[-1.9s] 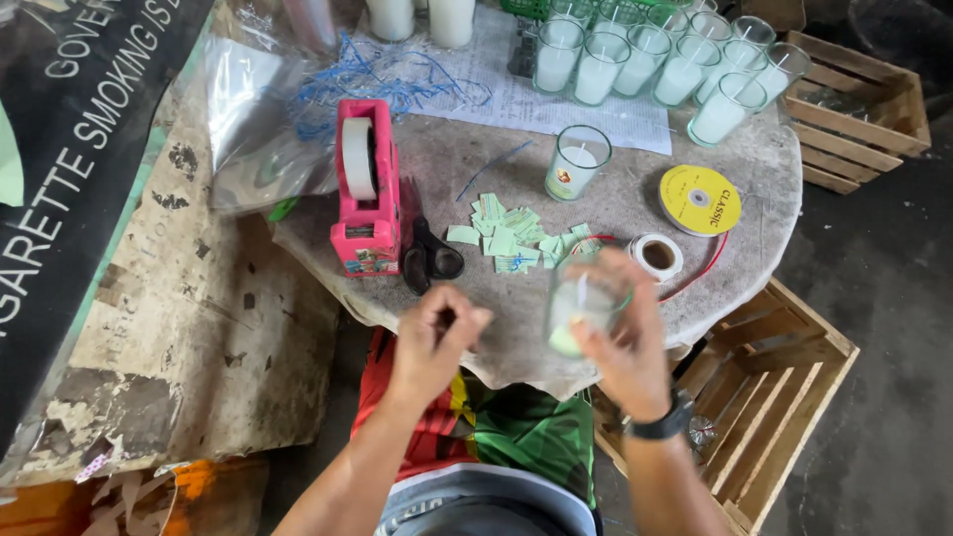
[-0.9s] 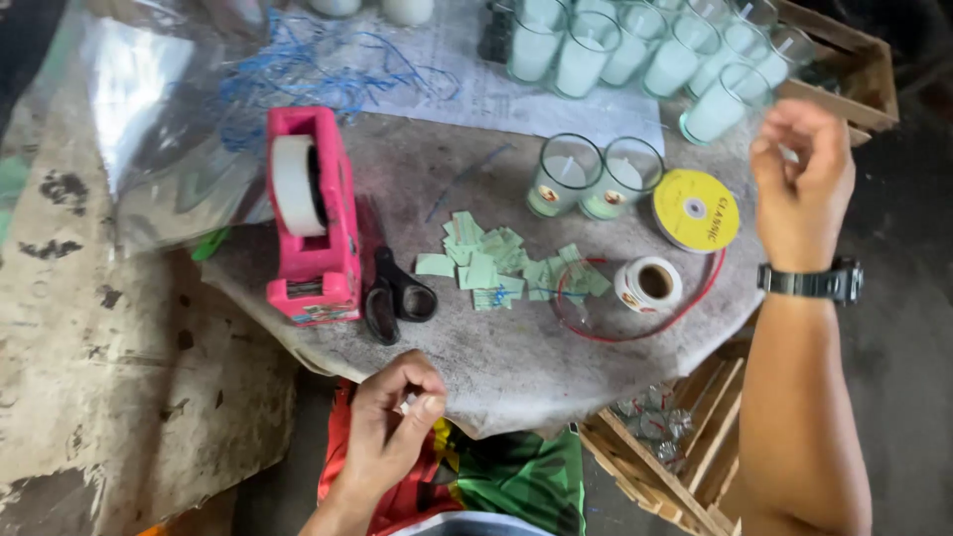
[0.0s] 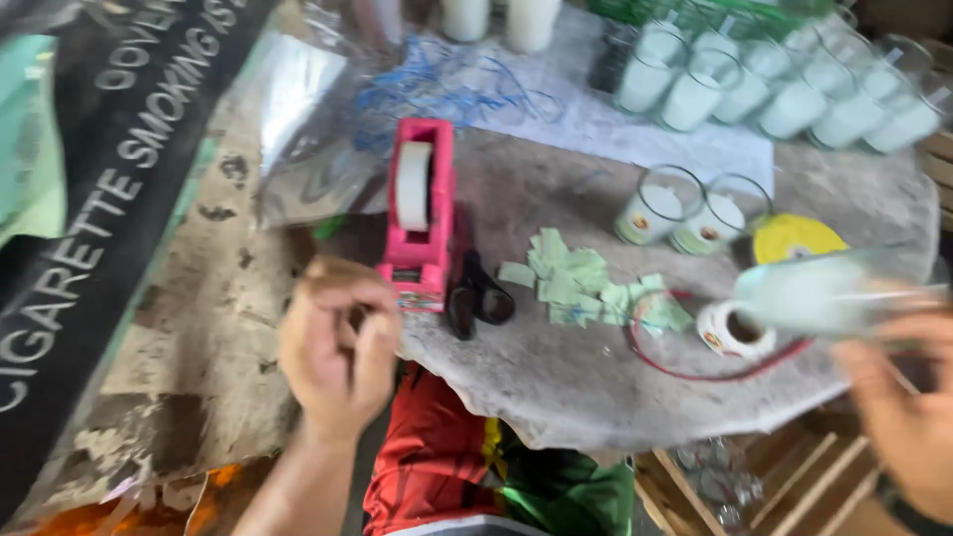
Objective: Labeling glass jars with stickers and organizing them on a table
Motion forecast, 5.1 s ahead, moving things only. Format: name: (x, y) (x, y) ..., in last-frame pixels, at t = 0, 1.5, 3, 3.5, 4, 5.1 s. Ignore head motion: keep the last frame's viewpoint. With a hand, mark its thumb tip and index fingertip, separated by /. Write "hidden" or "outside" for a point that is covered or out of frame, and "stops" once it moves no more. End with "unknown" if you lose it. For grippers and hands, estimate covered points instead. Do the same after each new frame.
glass jar with white candle: (823, 295) (584, 408) (604, 456) (599, 457) (598, 456) (613, 448)
small green paper label: hidden (613, 465) (595, 504) (592, 489) (589, 492) (596, 473)
left hand: (374, 301)/(381, 306) (598, 459)/(604, 458) (587, 500)/(556, 448) (580, 482)/(539, 474) (589, 481)/(546, 463) (404, 242)/(401, 237)
right hand: (849, 348)/(884, 336) (598, 470)/(618, 384) (622, 502)/(630, 391) (658, 488)/(617, 391) (598, 506)/(610, 403) (616, 492)/(638, 376)

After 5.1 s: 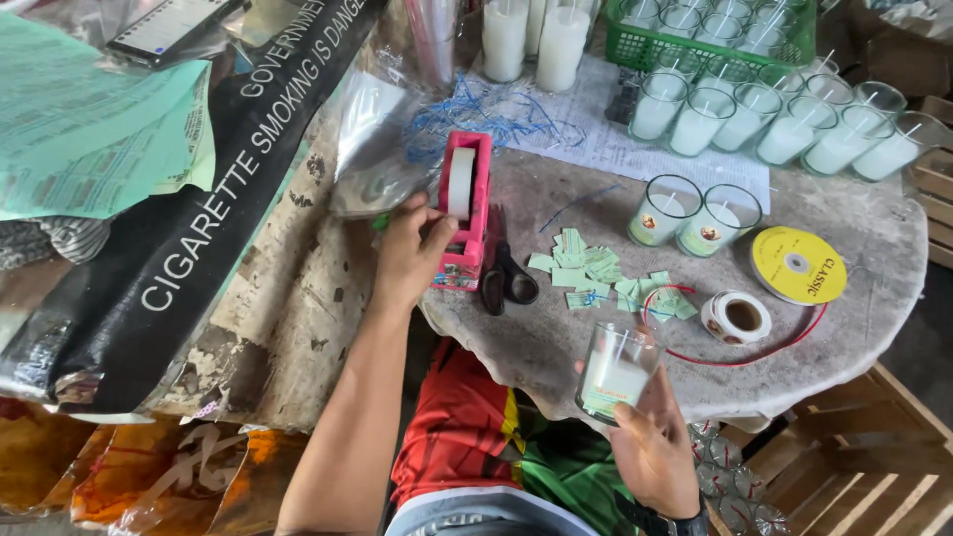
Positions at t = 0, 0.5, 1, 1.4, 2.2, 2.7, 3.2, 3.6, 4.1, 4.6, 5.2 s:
glass jar with white candle: (616, 374) (626, 365) (622, 378) (608, 376) (615, 399) (637, 396) (647, 379) (655, 377) (659, 378) (656, 371) (609, 388)
small green paper label: (603, 400) (613, 394) (609, 406) (597, 408) (615, 433) (634, 425) (626, 401) (631, 398) (636, 400) (635, 393) (607, 414)
left hand: (453, 219)/(449, 221) (436, 240)/(439, 249) (436, 277)/(435, 279) (534, 397)/(517, 397) (582, 421)/(543, 387) (602, 476)/(593, 374) (643, 526)/(643, 408) (456, 222)/(445, 233) (438, 239)/(445, 250) (459, 262)/(461, 268) (567, 365)/(573, 377)
right hand: (619, 407)/(640, 328) (627, 400)/(644, 325) (623, 416)/(633, 352) (609, 415)/(622, 338) (631, 439)/(616, 349) (653, 435)/(618, 358) (640, 424)/(676, 337) (643, 415)/(686, 334) (649, 412)/(684, 340) (647, 407)/(679, 339) (627, 415)/(611, 353)

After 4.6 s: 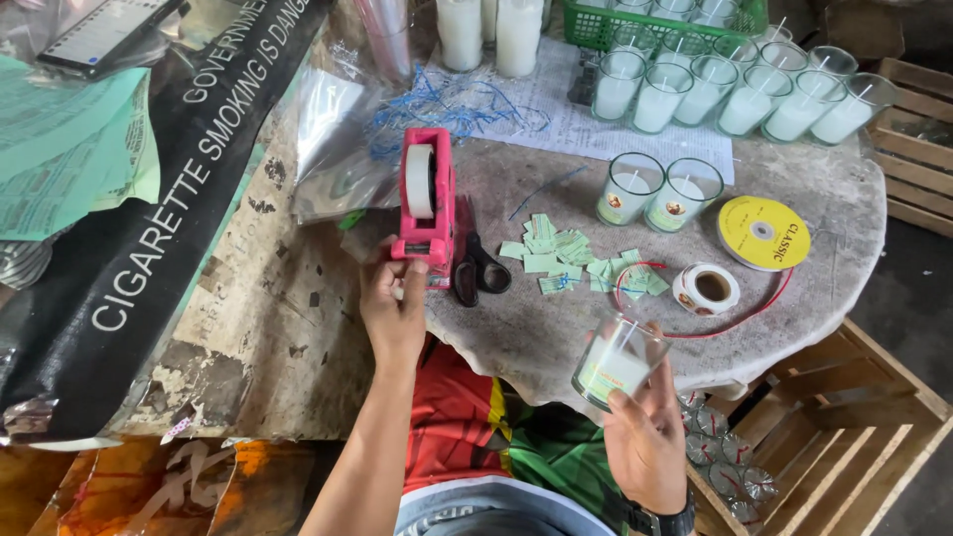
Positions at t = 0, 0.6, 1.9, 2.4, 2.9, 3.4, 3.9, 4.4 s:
glass jar with white candle: (618, 362) (573, 382) (572, 391) (559, 402) (585, 382) (581, 307) stops
white roll of stickers: (706, 289) (706, 289) (706, 289) (706, 289) (706, 289) (708, 293) (667, 344) (667, 355)
small green paper label: (602, 384) (576, 407) (584, 412) (560, 424) hidden hidden hidden hidden
left hand: (419, 265)/(423, 270) (524, 364)/(532, 376) (566, 410)/(592, 391) (580, 380)/(571, 344) (583, 432)/(621, 354) (642, 379)/(645, 324) (668, 368)/(662, 342) (657, 376)/(650, 362)
right hand: (612, 398)/(643, 325) (593, 408)/(578, 345) (567, 422)/(579, 347) (556, 438)/(561, 358) (635, 378)/(603, 358) (708, 320)/(719, 302) (665, 382)/(673, 375) (658, 382)/(674, 381)

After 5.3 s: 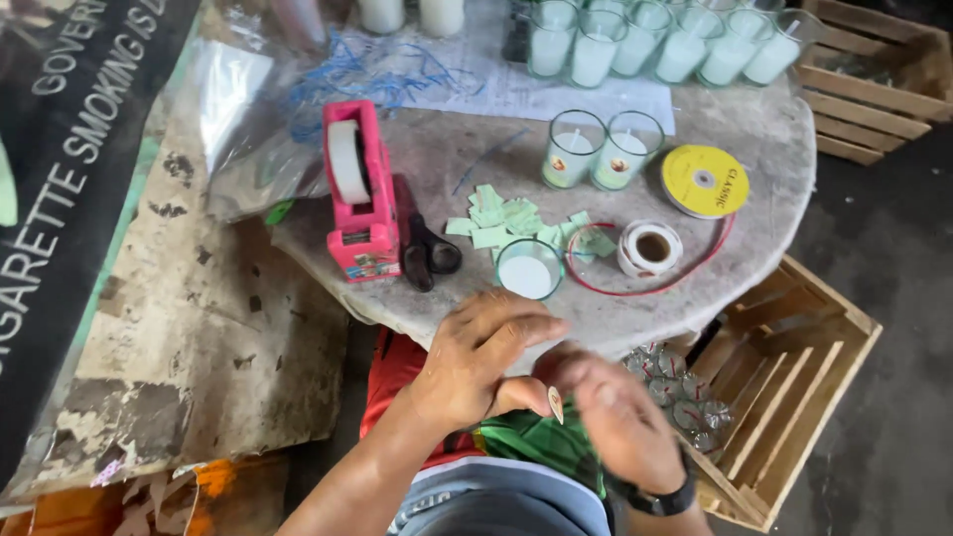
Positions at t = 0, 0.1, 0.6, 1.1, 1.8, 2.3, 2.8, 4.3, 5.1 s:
glass jar with white candle: (529, 275) (529, 275) (529, 275) (525, 274) (546, 338) (542, 339) (541, 339) (598, 360) (556, 378)
small green paper label: hidden hidden hidden hidden (544, 367) (543, 373) hidden (602, 388) (559, 409)
small round picture sticker: (555, 404) (557, 407) (556, 357) (489, 323) (541, 339) (542, 342) (536, 343) (623, 367) (565, 382)
left hand: (547, 416)/(559, 326) (556, 417)/(559, 331) (541, 353)/(536, 349) (471, 325)/(466, 331) (529, 335)/(522, 343) (527, 340)/(515, 349) (528, 342)/(513, 354) unknown
right hand: (605, 388)/(549, 394) (577, 403)/(558, 420) (566, 368)/(549, 358) (510, 312)/(549, 239) (588, 317)/(556, 279) (564, 337)/(554, 287) (544, 344)/(552, 284) (624, 376)/(614, 302) (621, 386)/(577, 312)

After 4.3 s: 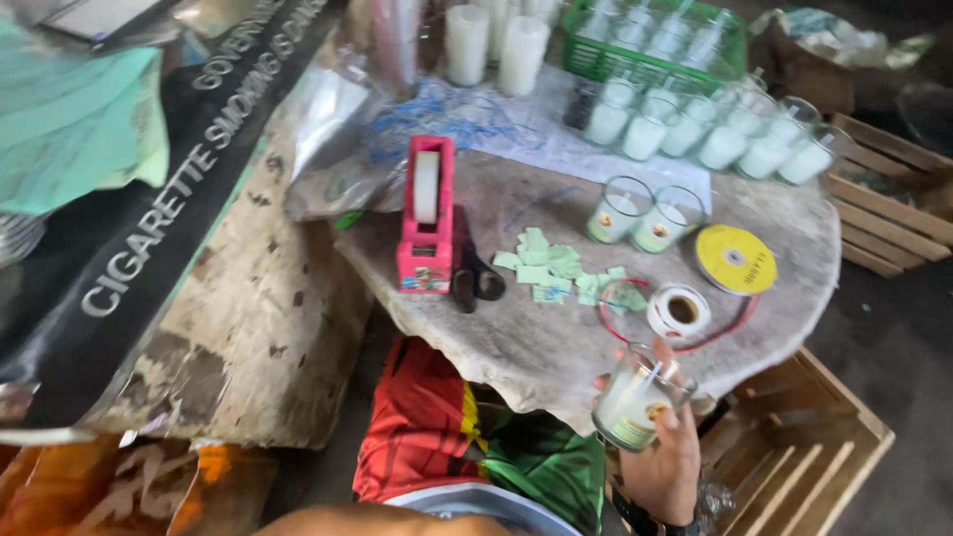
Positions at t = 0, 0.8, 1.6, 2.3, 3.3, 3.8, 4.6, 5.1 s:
glass jar with white candle: (640, 398) (604, 402) (578, 166) (572, 186) stops
glass jar with white candle: (608, 115) (608, 115) (608, 115) (608, 115) (610, 112) (686, 106) (583, 327) (578, 344)
small green paper label: (630, 432) (588, 442) (572, 302) (561, 211) stops
small round picture sticker: (657, 412) (602, 413) (582, 286) (570, 204) stops
right hand: (666, 413)/(658, 348) (668, 418)/(626, 349) (662, 358)/(666, 300) (744, 320)/(745, 299) (616, 116)/(616, 115) (725, 126)/(723, 124) (557, 359)/(622, 298) (571, 380)/(588, 338)

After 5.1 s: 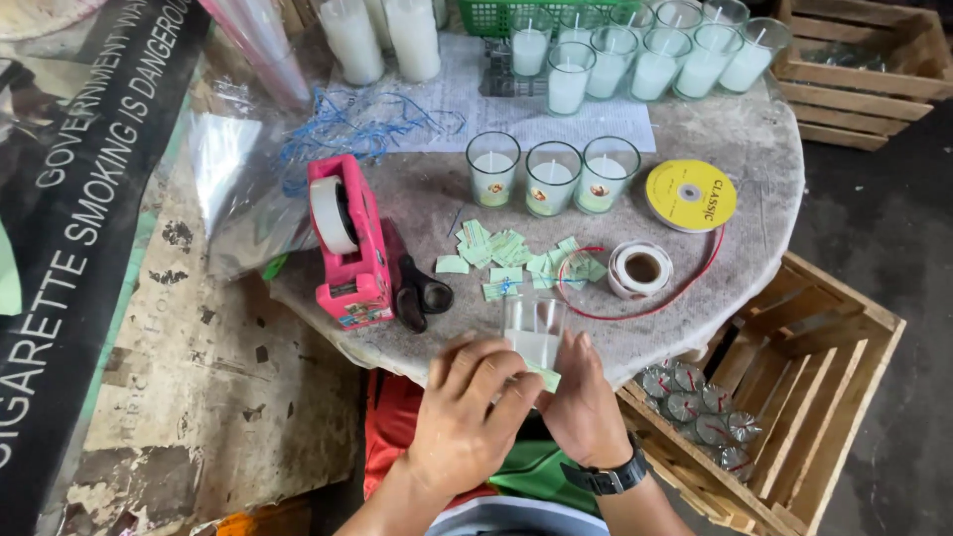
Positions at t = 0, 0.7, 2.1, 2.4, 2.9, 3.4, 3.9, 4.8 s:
glass jar with white candle: (533, 339) (555, 351) (528, 365) (532, 367) (532, 377) (526, 379) (526, 380) (520, 351)
small green paper label: (542, 377) (534, 378) (510, 389) (531, 406) (547, 405) (543, 406) (541, 404) (530, 361)
left hand: (527, 383)/(533, 379) (528, 386)/(524, 364) (519, 393)/(503, 385) (507, 387)/(493, 397) (527, 400)/(501, 396) (533, 407)/(500, 396) (532, 406)/(500, 395) (323, 258)/(323, 253)
right hand: (534, 379)/(541, 331) (549, 386)/(584, 313) (522, 405)/(557, 321) (545, 396)/(558, 327) (543, 415)/(556, 346) (539, 424)/(557, 340) (539, 415)/(552, 341) (537, 373)/(549, 299)

